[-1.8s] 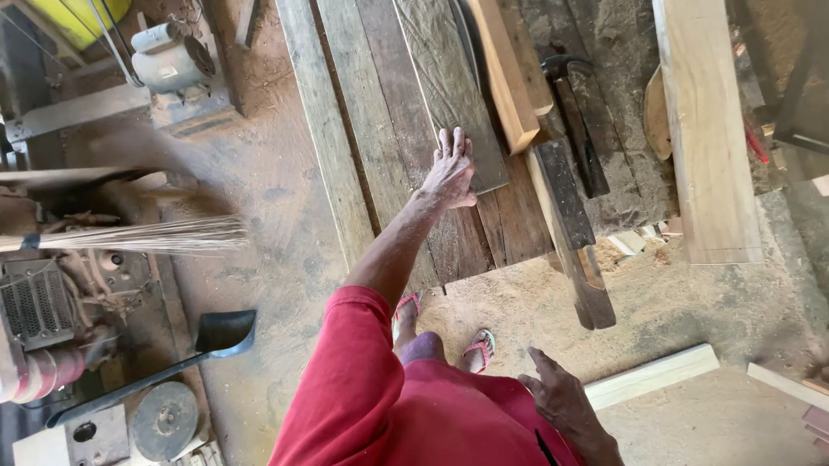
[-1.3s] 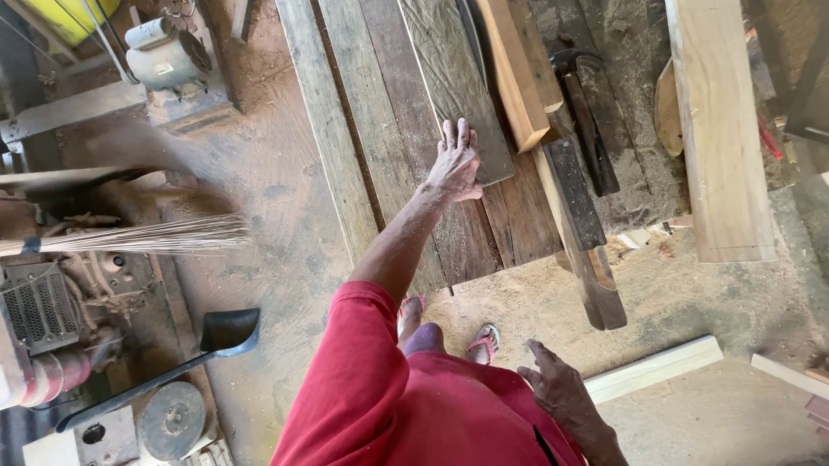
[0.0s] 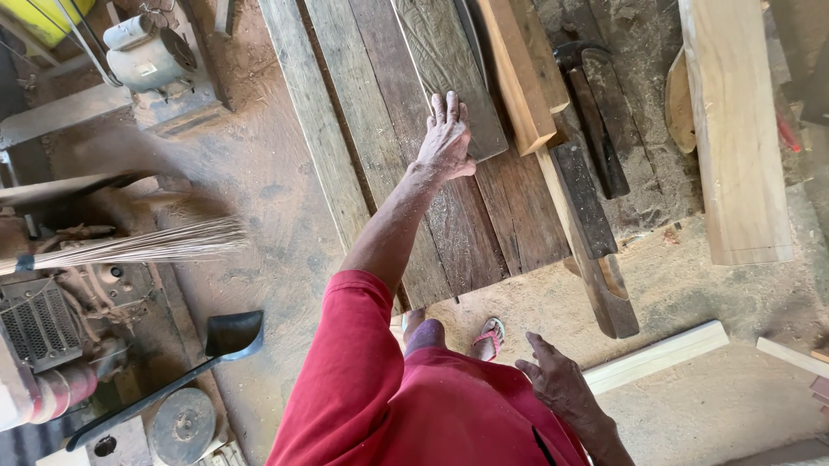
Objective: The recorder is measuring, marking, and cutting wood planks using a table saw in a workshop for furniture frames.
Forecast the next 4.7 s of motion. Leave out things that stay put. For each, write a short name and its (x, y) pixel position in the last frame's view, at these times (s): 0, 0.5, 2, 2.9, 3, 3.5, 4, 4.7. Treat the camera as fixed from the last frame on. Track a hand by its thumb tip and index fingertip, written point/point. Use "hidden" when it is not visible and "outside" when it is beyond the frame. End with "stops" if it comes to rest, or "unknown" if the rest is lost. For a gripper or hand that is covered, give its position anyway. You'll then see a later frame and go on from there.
wood plank with one grey face and one reddish planed face: (444, 49) (443, 45) (433, 16) outside outside (389, 160) (399, 210) (383, 217)
left hand: (463, 166)/(456, 102) (462, 159)/(454, 95) (457, 129)/(447, 69) (396, 59)/(346, 13) (390, 71)/(354, 36) (428, 310)/(398, 275) (447, 364)/(423, 326) (406, 349)/(426, 327)
right hand: (519, 362)/(531, 331) (514, 357)/(525, 327) (501, 351)/(513, 327) (510, 393)/(521, 371) (507, 386)/(518, 365) (506, 372)/(511, 345) (524, 398)/(524, 367) (523, 393)/(523, 365)

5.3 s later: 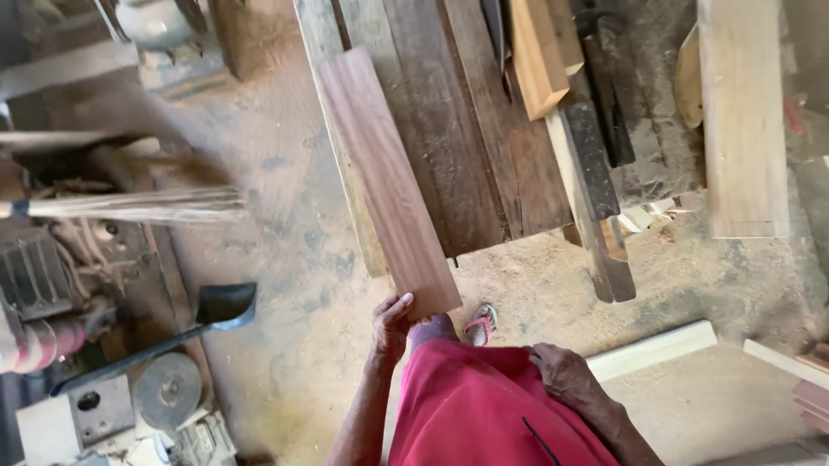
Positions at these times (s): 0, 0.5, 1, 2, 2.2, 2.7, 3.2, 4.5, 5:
wood plank with one grey face and one reddish planed face: (387, 184) (383, 172) (408, 203) (500, 230) (500, 230) (500, 230) (500, 230) (662, 351) (649, 400)
thin pale wood strip: hidden hidden hidden outside outside outside (311, 159) hidden hidden
left hand: (407, 296)/(416, 291) (415, 275)/(423, 287) (291, 153)/(295, 164) outside outside (301, 75)/(309, 65) (345, 223)/(358, 212) (654, 421)/(713, 428) (790, 221)/(766, 218)
right hand: (533, 357)/(534, 355) (487, 329)/(488, 334) (487, 318)/(479, 329) (528, 372)/(512, 370) (470, 389)/(455, 392) (466, 338)/(461, 343) (488, 357)/(483, 354) (611, 421)/(680, 423) (611, 404)/(623, 409)

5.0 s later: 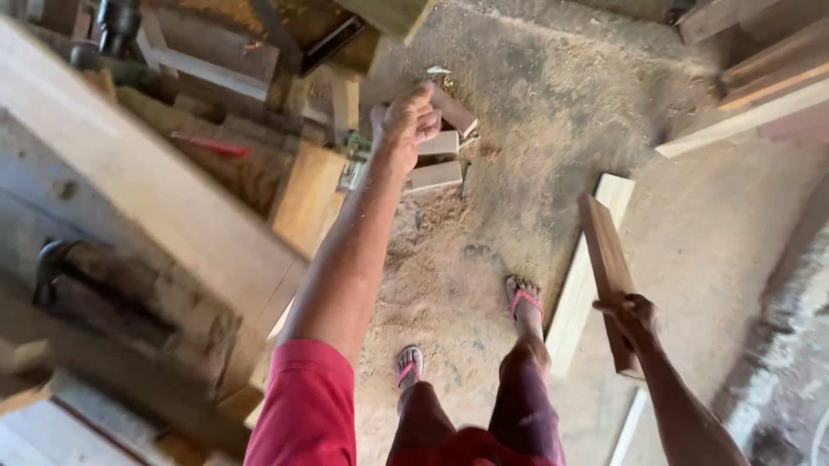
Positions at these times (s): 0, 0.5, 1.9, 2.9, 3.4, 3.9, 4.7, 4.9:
wood plank with one grey face and one reddish planed face: (613, 285) (591, 276) hidden (559, 297) stops
dark weathered plank with deep grain grooves: hidden hidden outside (261, 419) (263, 417) (250, 412) (239, 413) (242, 405)
left hand: (432, 85)/(427, 97) outside outside (349, 463)/(324, 446) (346, 461)/(318, 448) (332, 456)/(304, 443) (319, 463)/(291, 448) (320, 447)/(293, 440)
right hand: (590, 328)/(615, 308) (596, 322)/(623, 310) (430, 366)/(422, 353) outside/(345, 436) outside/(348, 433) outside/(331, 431) outside/(320, 434) (366, 465)/(318, 432)

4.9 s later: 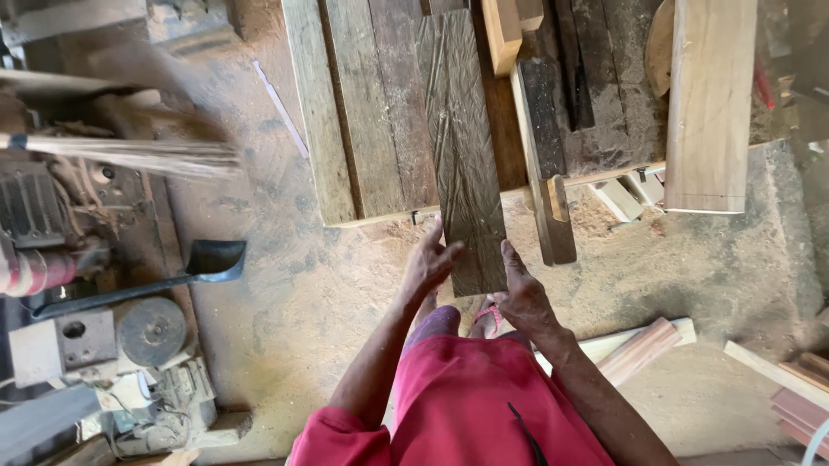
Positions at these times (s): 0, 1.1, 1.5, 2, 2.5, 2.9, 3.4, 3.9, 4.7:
dark weathered plank with deep grain grooves: (464, 153) (459, 147) (459, 138) (459, 130) (457, 138) (462, 153) (459, 144) (458, 129) (455, 116)
left hand: (459, 243)/(438, 215) (453, 144)/(417, 110) (452, 137)/(415, 104) (452, 129)/(415, 97) (450, 137)/(415, 105) (453, 146)/(417, 115) (452, 144)/(415, 114) (452, 129)/(415, 97) (451, 116)/(414, 85)
right hand: (492, 293)/(509, 239) (500, 285)/(512, 231) (500, 277)/(510, 225) (490, 273)/(504, 217) (493, 279)/(505, 228) (502, 286)/(508, 237) (500, 284)/(509, 229) (503, 271)/(508, 215) (498, 256)/(504, 197)

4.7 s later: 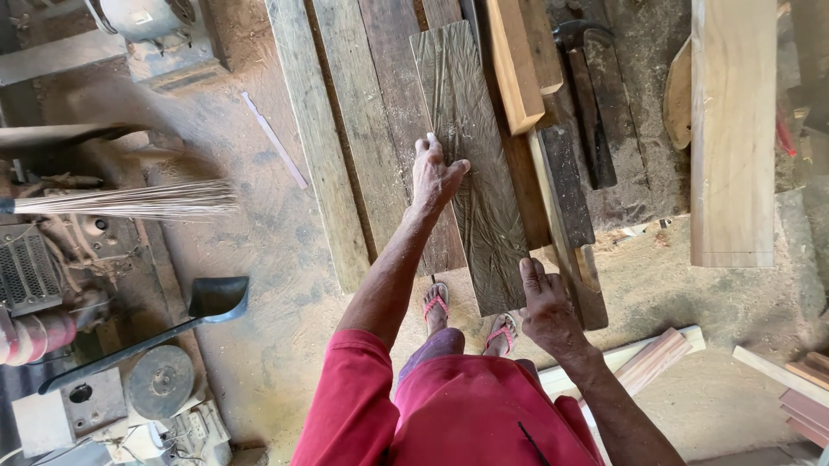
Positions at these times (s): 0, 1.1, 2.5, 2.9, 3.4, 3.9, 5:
dark weathered plank with deep grain grooves: (471, 167) (461, 140) (461, 113) (451, 104) (450, 91) (451, 82) (449, 73)
left hand: (466, 164)/(424, 132) (458, 137)/(419, 108) (452, 107)/(416, 78) (490, 258)/(469, 186) (485, 245)/(468, 182) (478, 227)/(470, 174) (475, 224)/(466, 159)
right hand: (523, 310)/(530, 255) (515, 283)/(520, 228) (516, 252)/(519, 200) (511, 248)/(509, 199) (493, 242)/(506, 186) (499, 233)/(507, 182) (492, 223)/(505, 166)

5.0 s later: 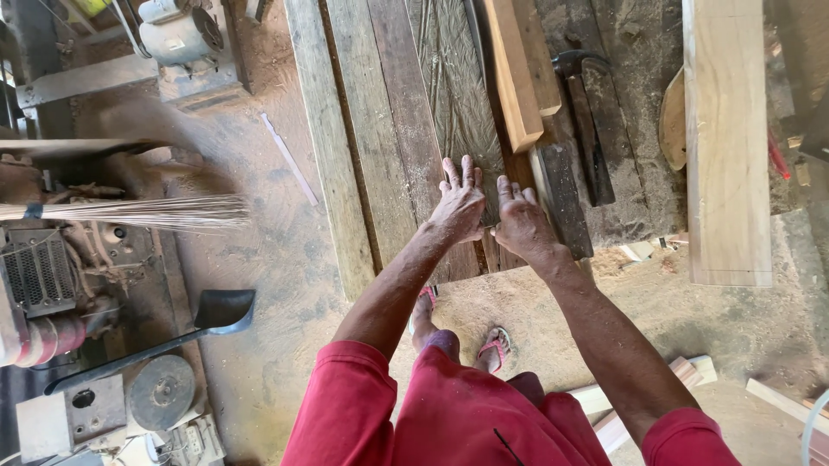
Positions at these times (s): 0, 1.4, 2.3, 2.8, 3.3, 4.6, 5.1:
dark weathered plank with deep grain grooves: (457, 88) (447, 72) (444, 65) (444, 58) (445, 52) (442, 32) (441, 28)
left hand: (479, 232)/(472, 169) (465, 204)/(464, 148) (461, 186)/(460, 131) (460, 181)/(458, 124) (461, 171)/(457, 114) (456, 149)/(451, 90) (455, 139)/(448, 89)
right hand: (495, 231)/(509, 176) (488, 327)/(496, 299) (474, 319)/(485, 292) (472, 314)/(484, 290) (475, 315)/(483, 287) (469, 310)/(478, 282) (470, 309)/(478, 282)

